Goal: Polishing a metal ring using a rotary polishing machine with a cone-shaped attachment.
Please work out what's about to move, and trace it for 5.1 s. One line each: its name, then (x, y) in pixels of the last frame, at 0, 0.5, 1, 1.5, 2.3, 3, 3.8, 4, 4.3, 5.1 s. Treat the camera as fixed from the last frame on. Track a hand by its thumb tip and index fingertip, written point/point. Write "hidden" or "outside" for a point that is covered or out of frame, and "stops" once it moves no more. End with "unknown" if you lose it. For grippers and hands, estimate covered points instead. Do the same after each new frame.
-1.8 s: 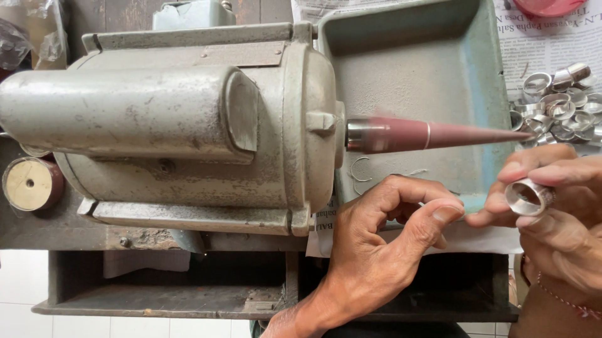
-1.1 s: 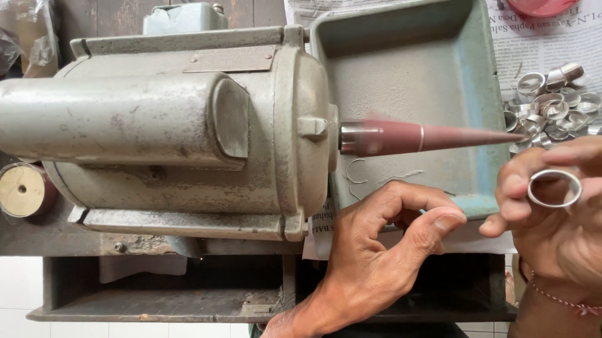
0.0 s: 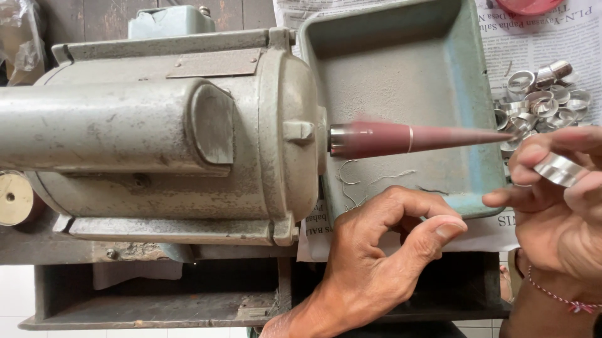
wide silver ring: (560, 170) (569, 149) (499, 142) (470, 143) (467, 141) (459, 141) (464, 142) (466, 140) (465, 142) (457, 141)
left hand: (451, 220)/(451, 224) (454, 223)/(454, 227) (453, 229)/(455, 227) (459, 232)/(456, 231) (462, 231)/(453, 230) (463, 232)/(453, 234) (462, 229)/(447, 236) (462, 229)/(446, 238) (463, 230)/(448, 235) (461, 229)/(441, 238)
right hand: (590, 175)/(564, 136) (583, 155)/(567, 124) (499, 153)/(508, 125) (462, 157)/(479, 126) (451, 158)/(469, 120) (453, 148)/(453, 126) (452, 149)/(452, 133) (450, 154)/(459, 132) (450, 159)/(475, 126) (447, 150)/(446, 134)

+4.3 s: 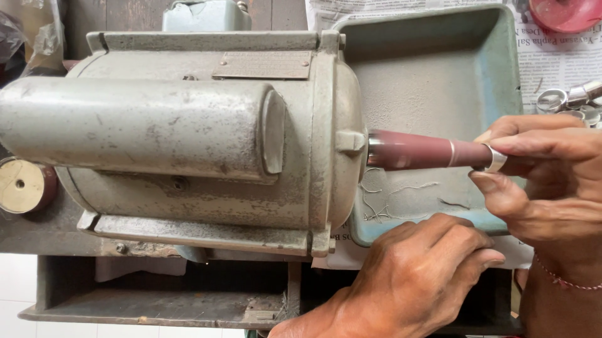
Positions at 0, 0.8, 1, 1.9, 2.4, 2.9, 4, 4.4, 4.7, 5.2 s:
right hand: (477, 174)/(507, 143) (476, 165)/(474, 149) (474, 166)/(477, 147) (472, 174)/(490, 140) (494, 165)/(484, 148) (483, 176)/(510, 150) (477, 171)/(511, 150) (476, 170)/(495, 138) (481, 171)/(492, 134) (479, 171)/(510, 145)

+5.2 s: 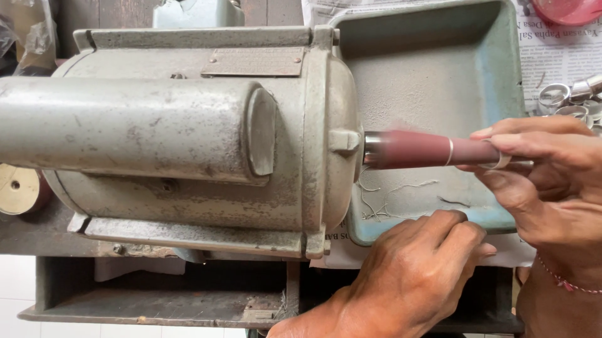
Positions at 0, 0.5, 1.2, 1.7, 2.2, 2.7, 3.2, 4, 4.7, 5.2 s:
wide silver ring: (499, 157) (495, 156) (496, 155) (490, 156) (494, 157) (500, 155) (561, 187) (515, 194) (505, 222) (517, 219)
left hand: (489, 244)/(470, 246) (488, 245)/(469, 247) (491, 244)/(467, 248) (492, 245)/(467, 250) (492, 243)/(471, 247) (491, 242)/(466, 245) (507, 248)/(505, 233) (491, 252)/(495, 212) (508, 272)/(511, 232) (502, 258)/(513, 228)
right hand: (479, 169)/(512, 143) (485, 172)/(504, 148) (488, 167)/(509, 149) (487, 170)/(499, 144) (491, 173)/(500, 136) (505, 154)/(494, 139) (545, 202)/(578, 178) (502, 208)/(517, 177) (504, 242)/(517, 207) (512, 232)/(522, 201)

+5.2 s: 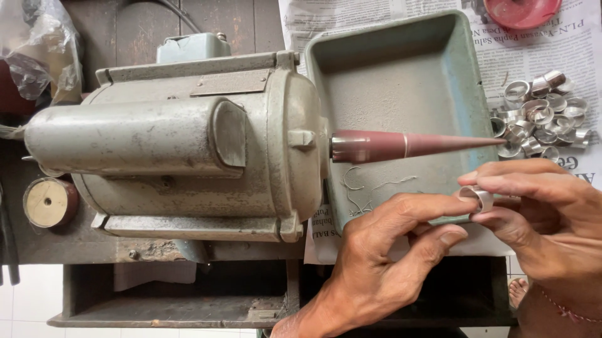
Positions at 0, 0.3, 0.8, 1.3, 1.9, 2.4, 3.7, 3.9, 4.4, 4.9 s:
wide silver ring: (478, 200) (500, 176) (508, 145) (471, 149) (463, 151) (463, 149) (504, 148) (515, 154) (517, 150) (503, 153)
left hand: (458, 232)/(464, 205) (448, 221)/(452, 203) (457, 230)/(462, 211) (459, 233)/(466, 218) (460, 235)/(467, 221) (461, 230)/(467, 217) (464, 234)/(471, 218) stops
right hand: (483, 215)/(488, 186) (497, 195)/(523, 163) (487, 159)/(513, 133) (461, 159)/(480, 133) (454, 157)/(473, 132) (456, 155)/(475, 129) (492, 163)/(514, 133) (501, 165)/(523, 140) (505, 162)/(528, 136) (486, 170)/(507, 134)

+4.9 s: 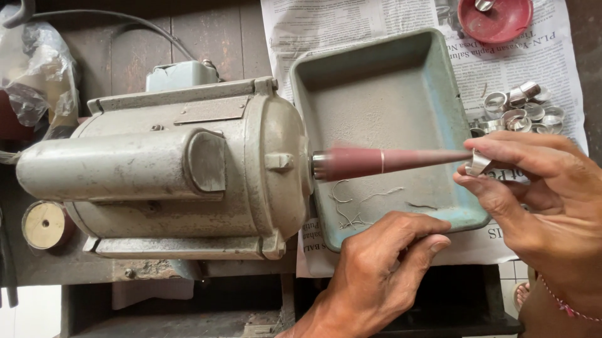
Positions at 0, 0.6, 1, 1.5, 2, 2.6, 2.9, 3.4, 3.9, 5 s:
wide silver ring: (478, 163) (438, 160) (433, 158) (437, 159) (437, 156) (508, 166) (504, 172) (494, 166) (453, 158) (435, 158)
right hand: (464, 180)/(480, 145) (433, 171)/(442, 141) (426, 167)/(438, 140) (430, 167)/(443, 144) (428, 164)/(442, 142) (495, 173)/(516, 153) (517, 198)/(495, 178) (486, 172)/(497, 162) (451, 165)/(456, 138) (429, 168)/(432, 143)

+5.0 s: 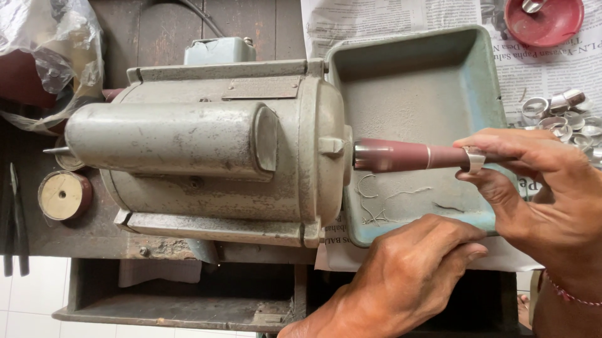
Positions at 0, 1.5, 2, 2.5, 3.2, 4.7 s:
wide silver ring: (474, 160) (540, 173) (539, 175) (548, 168) (550, 163) (467, 160)
right hand: (467, 169)/(472, 143) (511, 171)/(537, 165) (527, 180)/(541, 164) (550, 176)/(547, 159) (569, 171)/(573, 153) (459, 176)/(478, 143)

